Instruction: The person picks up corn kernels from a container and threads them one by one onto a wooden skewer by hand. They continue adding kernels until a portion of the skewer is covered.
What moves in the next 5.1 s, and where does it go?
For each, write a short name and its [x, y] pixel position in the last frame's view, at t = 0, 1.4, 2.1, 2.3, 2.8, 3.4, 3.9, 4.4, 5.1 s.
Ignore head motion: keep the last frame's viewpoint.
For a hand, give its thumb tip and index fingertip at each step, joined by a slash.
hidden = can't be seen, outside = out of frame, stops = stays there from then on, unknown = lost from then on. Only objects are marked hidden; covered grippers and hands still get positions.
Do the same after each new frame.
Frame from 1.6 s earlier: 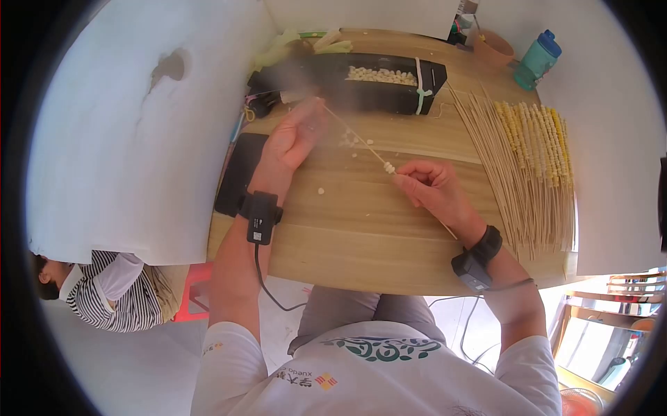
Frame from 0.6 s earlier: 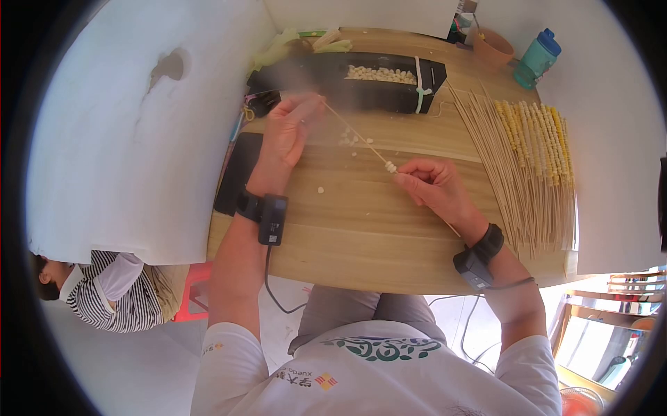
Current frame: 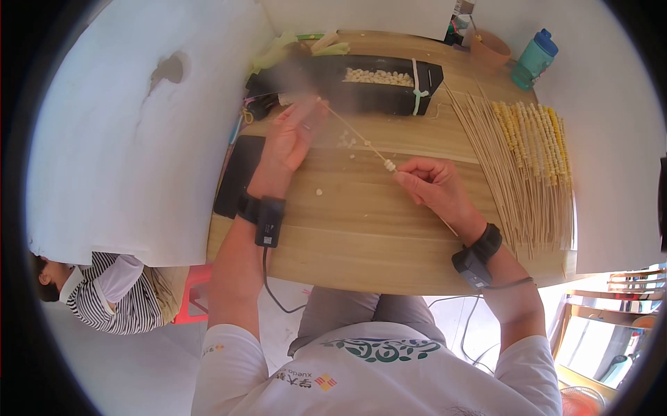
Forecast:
wooden skewer with corn kernels: [392, 167] [397, 157] [403, 153] [399, 155] [390, 167] stops
pale corn kernel: [323, 103] [393, 150] hidden hidden hidden hidden hidden hidden hidden
left hand: [307, 100]/[313, 97] [383, 148]/[391, 147] [363, 142]/[362, 132] [359, 146]/[357, 139] [317, 104]/[319, 95] [313, 103]/[315, 95] [314, 107]/[312, 100] [315, 105]/[312, 98] [325, 110]/[323, 104]
right hand: [398, 176]/[396, 181] [403, 168]/[399, 174] [407, 164]/[405, 171] [404, 167]/[404, 173] [397, 176]/[397, 182] stops

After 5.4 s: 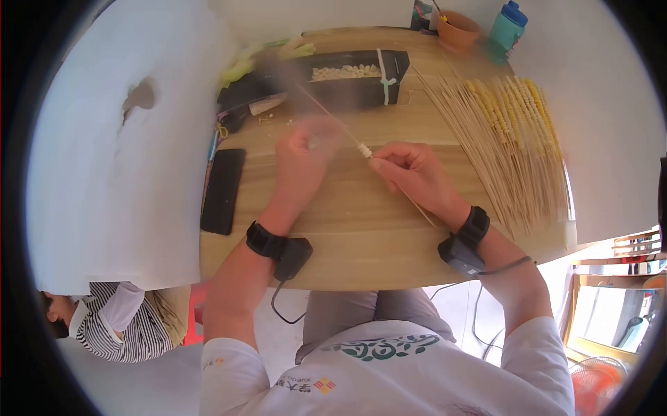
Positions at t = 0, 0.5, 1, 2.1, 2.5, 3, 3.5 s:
pale corn kernel: [342, 127] [362, 139] hidden hidden hidden hidden hidden
pale corn kernel: [297, 197] [298, 197] [300, 198] [287, 112] [284, 107] stops
left hand: [334, 136]/[333, 129] [347, 148]/[351, 141] [297, 196]/[295, 187] [284, 115]/[287, 114] [282, 112]/[284, 105] stops

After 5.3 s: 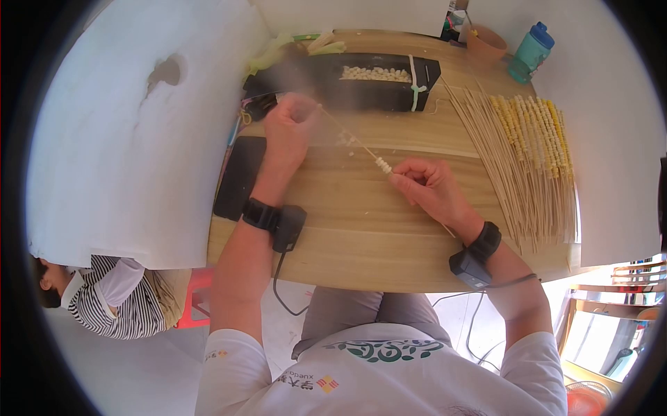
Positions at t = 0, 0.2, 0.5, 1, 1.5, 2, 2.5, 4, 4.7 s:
wooden skewer with corn kernels: [387, 170] [387, 168] [388, 167] [391, 163] [397, 161] [396, 160] [393, 160] [388, 167] hidden
pale corn kernel: [319, 106] [321, 106] [341, 115] [360, 127] [385, 148] hidden hidden hidden hidden
left hand: [318, 108]/[313, 108] [320, 109]/[314, 108] [335, 120]/[331, 115] [351, 132]/[349, 128] [374, 154]/[377, 147] [322, 113]/[321, 109] [335, 132]/[338, 124] [319, 110]/[321, 103] [318, 109]/[317, 103]

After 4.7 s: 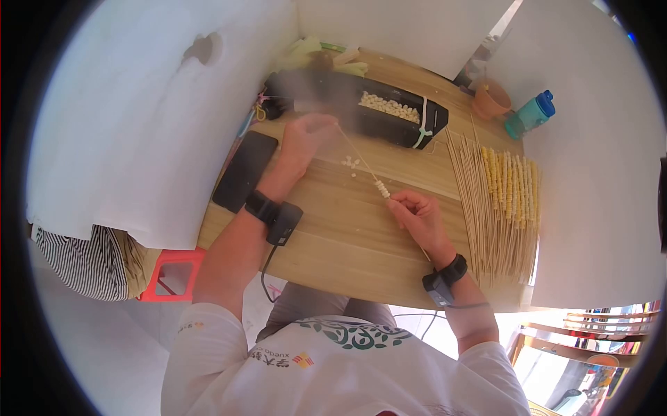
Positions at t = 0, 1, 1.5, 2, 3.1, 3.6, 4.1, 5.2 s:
pale corn kernel: [337, 124] [339, 126] [341, 126] [369, 150] hidden hidden hidden hidden
left hand: [334, 127]/[334, 121] [334, 129]/[333, 125] [334, 130]/[336, 124] [361, 155]/[364, 148] [353, 166]/[351, 161] [345, 137]/[343, 134] [332, 123]/[334, 119] [334, 123]/[335, 118]

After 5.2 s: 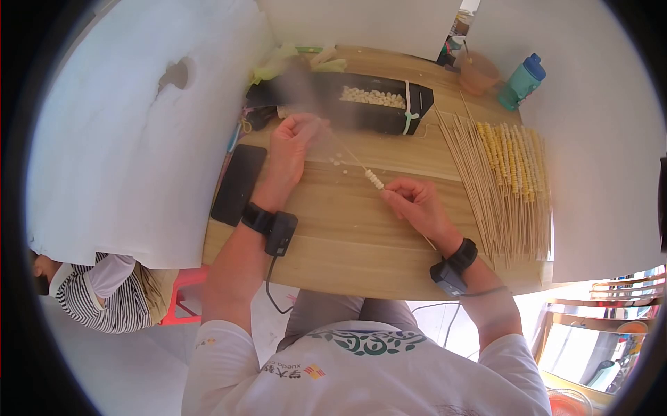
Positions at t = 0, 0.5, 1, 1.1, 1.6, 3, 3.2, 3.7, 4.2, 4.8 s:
pale corn kernel: [323, 122] [322, 123] [322, 123] [322, 124] [323, 124] [323, 124] [327, 125] [371, 159] hidden hidden
left hand: [316, 122]/[316, 117] [316, 122]/[315, 118] [316, 123]/[315, 118] [316, 122]/[315, 118] [315, 122]/[315, 117] [308, 120]/[316, 119] [317, 124]/[325, 123] [360, 153]/[367, 153] [329, 131]/[332, 130] [324, 159]/[322, 156]

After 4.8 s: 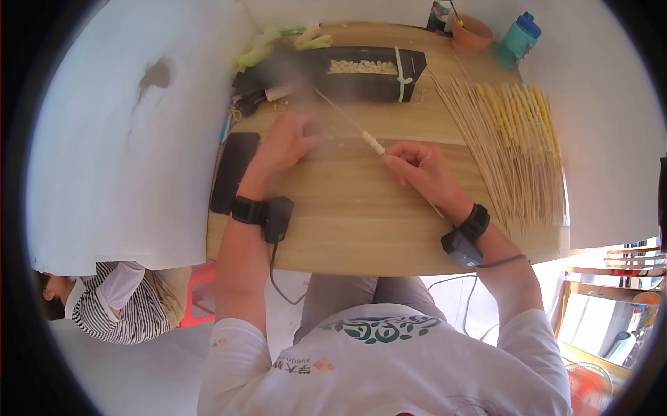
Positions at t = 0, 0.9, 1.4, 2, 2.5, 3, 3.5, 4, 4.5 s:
pale corn kernel: hidden [306, 99] [305, 100] [305, 100] [305, 102] [305, 101] [308, 100] [333, 106] [367, 129]
left hand: [318, 135]/[316, 132] [305, 104]/[305, 97] [304, 104]/[303, 97] [301, 102]/[299, 97] [302, 102]/[299, 99] [300, 104]/[299, 100] [303, 103]/[303, 98] [324, 112]/[325, 104] [356, 135]/[362, 125]

